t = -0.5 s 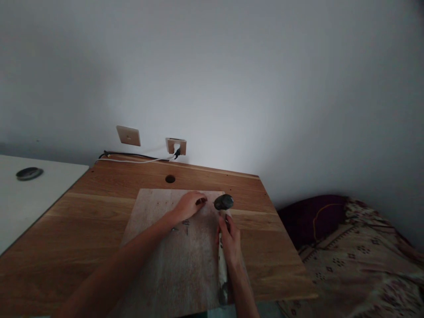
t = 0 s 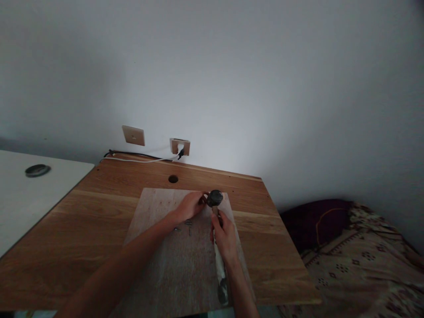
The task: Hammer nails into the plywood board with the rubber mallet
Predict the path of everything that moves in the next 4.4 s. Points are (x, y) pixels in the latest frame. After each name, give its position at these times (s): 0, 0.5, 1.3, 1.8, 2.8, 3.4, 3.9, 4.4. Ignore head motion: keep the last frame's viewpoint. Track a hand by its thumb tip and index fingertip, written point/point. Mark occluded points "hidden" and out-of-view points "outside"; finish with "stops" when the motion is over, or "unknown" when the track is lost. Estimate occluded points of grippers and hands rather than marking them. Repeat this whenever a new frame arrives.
rubber mallet with black head and white handle: (217, 243) (221, 256) (221, 255) (214, 247) (213, 257) (213, 258) (211, 251) (202, 240)
left hand: (201, 205)/(209, 196) (185, 222)/(189, 223) (196, 204)/(200, 204) (195, 205)/(201, 198) (188, 230)/(193, 229) (190, 202)/(193, 202) (187, 204)/(192, 203) (188, 205)/(194, 196)
right hand: (212, 213)/(210, 219) (216, 225)/(215, 236) (216, 225)/(215, 235) (209, 217)/(207, 226) (208, 227)/(207, 235) (209, 227)/(208, 239) (203, 222)/(203, 230) (195, 212)/(193, 218)

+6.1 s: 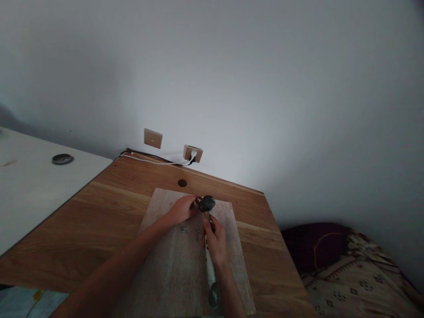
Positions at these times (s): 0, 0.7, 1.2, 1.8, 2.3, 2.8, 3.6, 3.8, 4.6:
rubber mallet with black head and white handle: (209, 247) (211, 248) (216, 264) (215, 266) (215, 267) (214, 262) (214, 255) (209, 245) (221, 260)
left hand: (195, 210)/(201, 201) (195, 210)/(201, 201) (197, 215)/(204, 208) (195, 219)/(198, 222) (189, 205)/(192, 205) (185, 206)/(192, 204) (187, 206)/(192, 205) (186, 208)/(193, 200) (192, 216)/(198, 210)
right hand: (204, 217)/(201, 224) (207, 216)/(205, 225) (213, 237)/(209, 248) (212, 238)/(208, 244) (212, 238)/(208, 247) (212, 237)/(206, 239) (210, 229)/(205, 238) (206, 216)/(201, 225) (218, 230)/(215, 241)

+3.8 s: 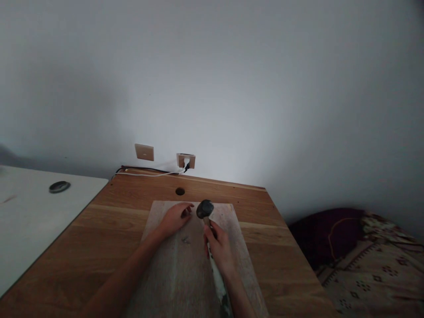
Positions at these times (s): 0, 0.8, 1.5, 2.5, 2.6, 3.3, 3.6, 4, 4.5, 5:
rubber mallet with black head and white handle: (211, 253) (225, 267) (227, 270) (202, 254) (199, 252) (198, 255) (210, 266) stops
left hand: (187, 217)/(193, 207) (193, 225)/(198, 218) (181, 213)/(187, 211) (181, 217)/(187, 207) (181, 217)/(186, 206) (178, 217)/(186, 207) (180, 243)/(192, 243) (181, 244)/(191, 243) (178, 226)/(184, 228) (175, 214)/(179, 213)
right hand: (204, 224)/(202, 233) (219, 236)/(218, 247) (221, 243)/(218, 251) (193, 226)/(191, 233) (189, 223)/(187, 229) (189, 226)/(188, 233) (202, 237)/(202, 246) stops

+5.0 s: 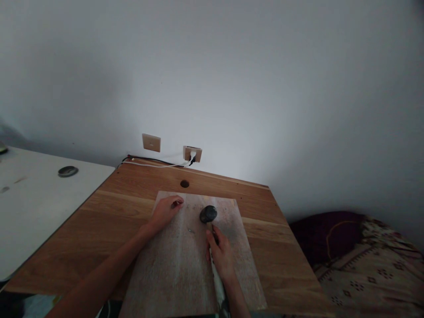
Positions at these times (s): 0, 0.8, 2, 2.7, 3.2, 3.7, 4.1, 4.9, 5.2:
rubber mallet with black head and white handle: (213, 257) (198, 239) (211, 261) (207, 257) (204, 254) (187, 239) (205, 252) (205, 247) (205, 247)
pale plywood board: (195, 249) (195, 249) (195, 249) (195, 249) (195, 249) (195, 249) (195, 249) (199, 245) (236, 250)
left hand: (180, 205)/(183, 204) (180, 206)/(184, 199) (180, 217)/(182, 219) (173, 205)/(177, 206) (174, 205)/(178, 204) (171, 206)/(176, 195) (173, 207)/(177, 197) (159, 248)/(165, 232) (199, 249)/(203, 234)
right hand: (207, 229)/(204, 235) (189, 212)/(187, 218) (205, 236)/(202, 236) unknown

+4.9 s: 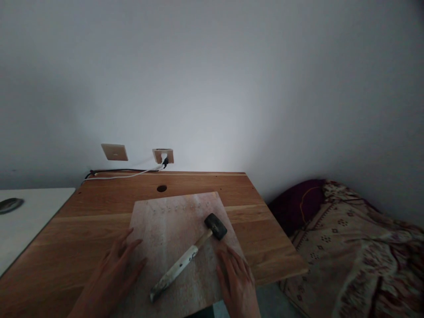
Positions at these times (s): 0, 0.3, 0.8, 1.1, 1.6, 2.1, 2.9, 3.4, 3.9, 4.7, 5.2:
pale plywood board: (182, 247) (220, 241) (240, 233) (234, 233) (183, 247) (177, 248) stops
left hand: (137, 264)/(143, 245) (183, 251)/(185, 235) (203, 257)/(209, 243) (197, 255)/(202, 244) (126, 272)/(138, 259) (152, 208)/(154, 201) (159, 200)/(156, 204) (161, 190)/(162, 199) (168, 208)/(166, 210) (167, 198)/(164, 205) (176, 206)/(174, 209)
right hand: (219, 266)/(216, 251) (254, 255)/(251, 245) (290, 258)/(290, 247) (293, 264)/(279, 249) (252, 266)/(241, 254) (205, 199)/(206, 199) (202, 191)/(202, 198) (199, 186)/(197, 194) (188, 201)/(189, 203) (181, 201)/(182, 203) (192, 192)/(200, 201)

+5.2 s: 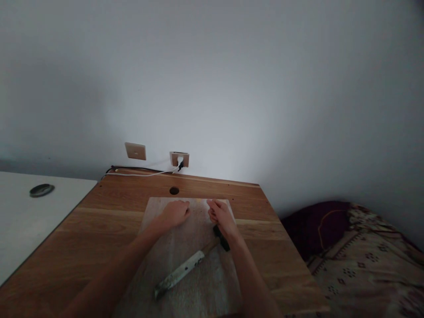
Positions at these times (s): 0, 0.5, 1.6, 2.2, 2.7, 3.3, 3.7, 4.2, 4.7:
bunch of small metal nails: hidden (186, 217) (189, 222) (186, 226) stops
left hand: (187, 210)/(185, 213) (190, 205)/(192, 203) (193, 215)/(190, 225) (158, 251)/(160, 249) (138, 306)/(144, 281) (137, 300)/(141, 278) (140, 310)/(144, 291) outside unknown
right hand: (208, 199)/(214, 210) (186, 207)/(191, 209) (235, 242)/(228, 247) (248, 293)/(245, 292) outside/(256, 288) outside/(257, 290) outside/(256, 292) outside/(224, 317) (221, 303)/(222, 302)

